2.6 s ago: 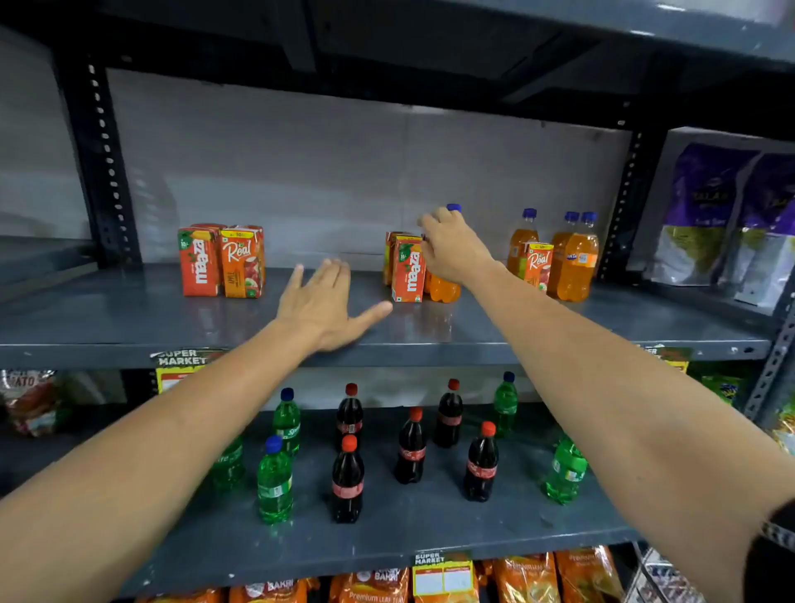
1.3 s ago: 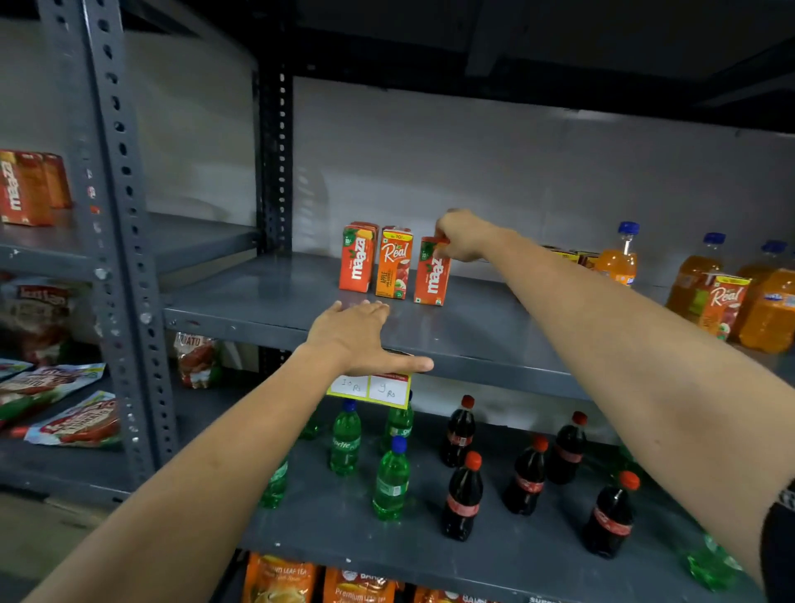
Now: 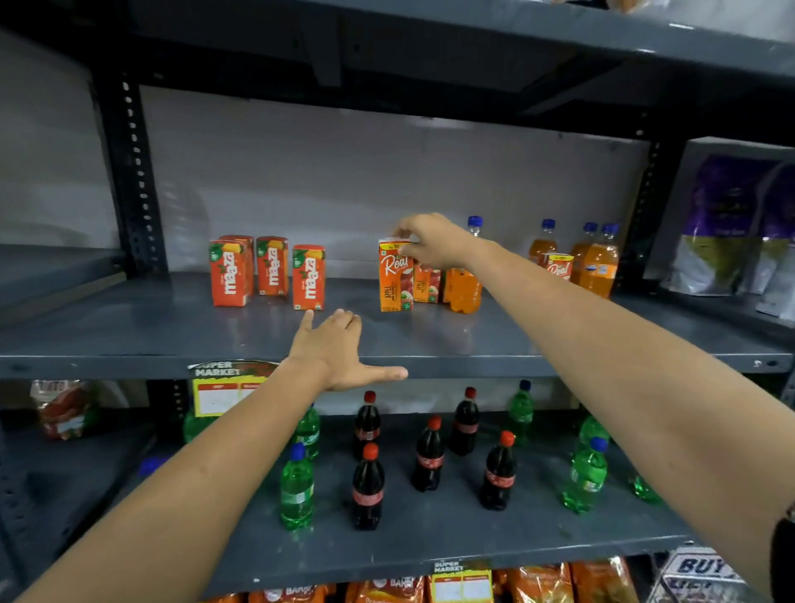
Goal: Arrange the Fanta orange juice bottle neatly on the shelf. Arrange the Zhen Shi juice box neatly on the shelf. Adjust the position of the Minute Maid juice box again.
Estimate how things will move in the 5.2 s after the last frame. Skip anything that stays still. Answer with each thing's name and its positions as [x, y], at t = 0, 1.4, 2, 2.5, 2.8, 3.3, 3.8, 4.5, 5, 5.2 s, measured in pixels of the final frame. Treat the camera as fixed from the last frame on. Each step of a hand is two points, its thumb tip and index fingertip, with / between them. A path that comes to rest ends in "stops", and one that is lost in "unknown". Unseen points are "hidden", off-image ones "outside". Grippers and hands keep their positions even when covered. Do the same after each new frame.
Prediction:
red Maaza juice box: [308, 277] [308, 277] [308, 277] [308, 277] [308, 277] [308, 277] [308, 277] [272, 262] [278, 276] [278, 275]
orange Real juice box: [396, 275] [430, 283] stops
orange Fanta bottle with blue cap: [466, 271] [515, 262] [523, 268] stops
orange Real juice box: [558, 272] [558, 272] [558, 272] [562, 288] [498, 275] [471, 284] stops
left hand: [404, 373]/[357, 316] [523, 367]/[458, 317] [552, 373]/[490, 319] [539, 374]/[473, 319] [465, 375]/[398, 316] [457, 372]/[394, 325] [355, 370]/[310, 313] [242, 374]/[221, 314] [223, 287]/[203, 272] [231, 293]/[218, 272]
right hand: [400, 248]/[396, 234] [510, 239]/[524, 209] [550, 232]/[546, 215] [558, 270]/[545, 256] [501, 255]/[490, 241] [469, 268]/[460, 248] [385, 240]/[388, 214] [281, 258]/[275, 234] [275, 289]/[299, 269] [273, 295]/[292, 278]

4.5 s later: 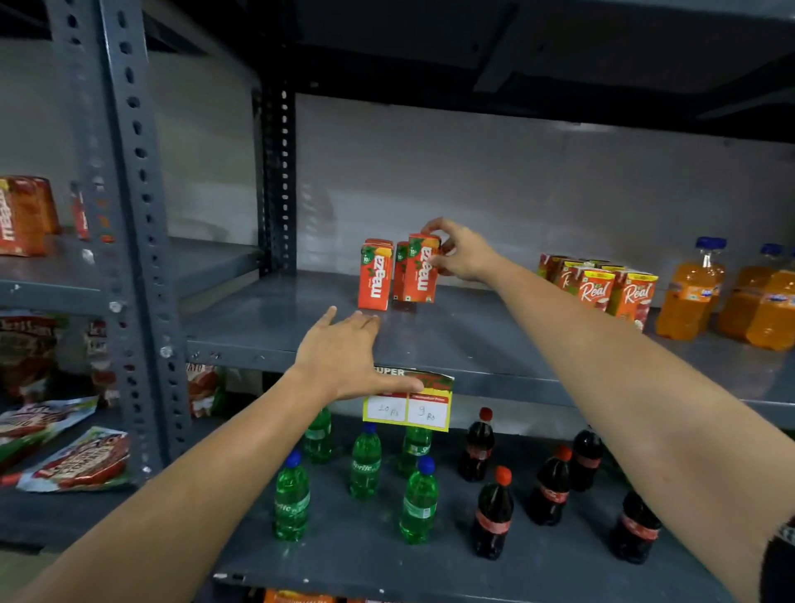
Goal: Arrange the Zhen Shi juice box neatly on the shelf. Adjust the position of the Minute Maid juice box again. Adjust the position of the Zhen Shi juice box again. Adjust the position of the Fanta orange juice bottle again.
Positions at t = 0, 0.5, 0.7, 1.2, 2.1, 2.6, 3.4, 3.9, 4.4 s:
left hand: [421, 385]/[378, 318] [377, 290]/[351, 273] [379, 297]/[362, 275] [373, 296]/[361, 276] [383, 305]/[365, 297] [567, 327]/[536, 314] [596, 324]/[569, 314] [600, 325]/[566, 321] [735, 337]/[713, 342]
right hand: [433, 265]/[426, 240] [420, 296]/[439, 277] [417, 301]/[430, 285] [412, 302]/[419, 288] [442, 316]/[459, 304] [635, 320]/[654, 317] [625, 332]/[623, 320] [635, 329]/[647, 320] [794, 327]/outside

